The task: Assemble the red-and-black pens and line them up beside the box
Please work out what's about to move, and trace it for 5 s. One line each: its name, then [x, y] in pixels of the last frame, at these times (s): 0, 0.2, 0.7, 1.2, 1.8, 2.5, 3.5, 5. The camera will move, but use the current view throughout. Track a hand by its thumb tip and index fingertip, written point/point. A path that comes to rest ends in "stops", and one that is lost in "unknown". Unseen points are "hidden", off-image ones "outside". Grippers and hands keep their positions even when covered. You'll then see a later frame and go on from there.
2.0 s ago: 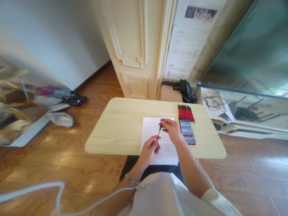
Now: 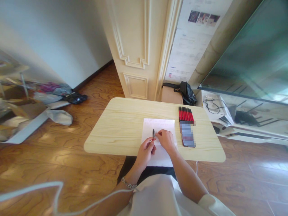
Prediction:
red pen barrel: [152, 143] [154, 143] [156, 145] [154, 150] [158, 153] [159, 153] [161, 144] [171, 133]
thin pen ink refill: [154, 136] [156, 135] [167, 129] [161, 131] [164, 132] stops
left hand: [155, 141]/[156, 140] [156, 141]/[157, 140] [159, 144]/[160, 142] [157, 142]/[158, 140] [161, 142]/[162, 146] [163, 143]/[163, 147] [161, 138]/[161, 137] [154, 145]/[155, 146]
right hand: [157, 133]/[158, 135] [159, 132]/[157, 134] [166, 126]/[165, 128] [160, 133]/[162, 134] [161, 138]/[158, 139] [165, 133]/[163, 132] [165, 140]/[164, 140] [176, 138]/[173, 138]

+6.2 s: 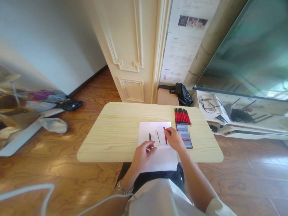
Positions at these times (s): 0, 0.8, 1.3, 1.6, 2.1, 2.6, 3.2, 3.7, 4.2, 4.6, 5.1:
red pen barrel: [166, 136] [152, 142] [153, 144] [153, 144] [152, 144] [149, 143] [152, 146] [152, 145] [147, 144] [146, 144] [151, 145]
thin pen ink refill: [158, 137] [158, 137] [158, 137] [158, 137] [158, 137] [156, 133] [160, 135] [155, 140] [150, 136] [149, 136] [155, 137]
small metal pen spring: [154, 137] [154, 137] [154, 137] [154, 137] [154, 137] [154, 137] [154, 137] [154, 137] [154, 137] [155, 134] [160, 131]
left hand: [156, 148]/[156, 143] [154, 145]/[155, 140] [156, 145]/[157, 141] [156, 146]/[158, 142] [155, 146]/[157, 142] [151, 145]/[153, 141] [155, 147]/[157, 143] [154, 147]/[156, 143] [150, 145]/[151, 141] [149, 145]/[150, 141] [153, 147]/[155, 143]
right hand: [165, 131]/[165, 132] [163, 136]/[161, 135] [162, 136]/[159, 134] [159, 140]/[157, 139] [161, 135]/[160, 134] [158, 132]/[159, 134] [165, 128]/[164, 128] [157, 138]/[157, 139] [154, 136]/[155, 137] [157, 135]/[155, 134] [163, 129]/[162, 127]

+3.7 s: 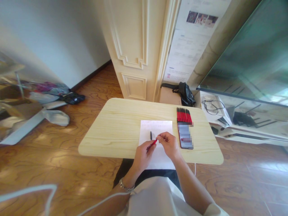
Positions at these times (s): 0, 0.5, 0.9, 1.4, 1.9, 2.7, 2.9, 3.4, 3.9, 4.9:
black pen grip tip: [151, 136] [151, 136] [151, 136] [151, 136] [151, 136] [151, 136] [151, 135] [161, 127] [161, 129] [158, 137]
red pen barrel: [153, 143] [148, 142] [148, 142] [152, 143] [152, 143] [148, 143] [145, 142] [148, 142] [150, 144] [153, 145]
thin pen ink refill: [158, 139] [152, 134] [151, 134] [158, 136] [157, 136] [151, 137] [147, 135] [152, 134] [156, 135] hidden
small metal pen spring: [154, 135] [155, 135] [157, 133] [162, 130] [161, 131] [154, 136] [154, 135] [154, 132] [158, 133] hidden
left hand: [155, 145]/[158, 142] [151, 143]/[152, 139] [150, 143]/[152, 140] [154, 145]/[156, 141] [154, 145]/[156, 141] [151, 145]/[153, 141] [148, 144]/[150, 141] [150, 144]/[152, 141] [152, 145]/[154, 142] [155, 146]/[158, 145]
right hand: [159, 137]/[158, 138] [156, 135]/[156, 136] [158, 133]/[157, 133] [165, 128]/[164, 126] [164, 129]/[163, 127] [155, 136]/[153, 136] [151, 134]/[153, 134] [165, 124]/[165, 121] [164, 125]/[165, 123] [160, 134]/[159, 132]

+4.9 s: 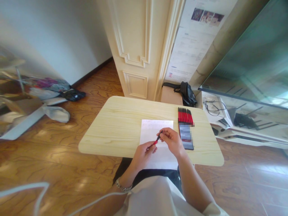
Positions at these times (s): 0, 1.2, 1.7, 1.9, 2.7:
black pen grip tip: [159, 137] [159, 138] [158, 136] [159, 138] [152, 131]
red pen barrel: [153, 145] [155, 146] [154, 152] [155, 152] [155, 144]
left hand: [156, 146]/[159, 145] [158, 146]/[158, 147] [158, 146]/[159, 147] [159, 147]/[159, 148] [157, 141]/[156, 139]

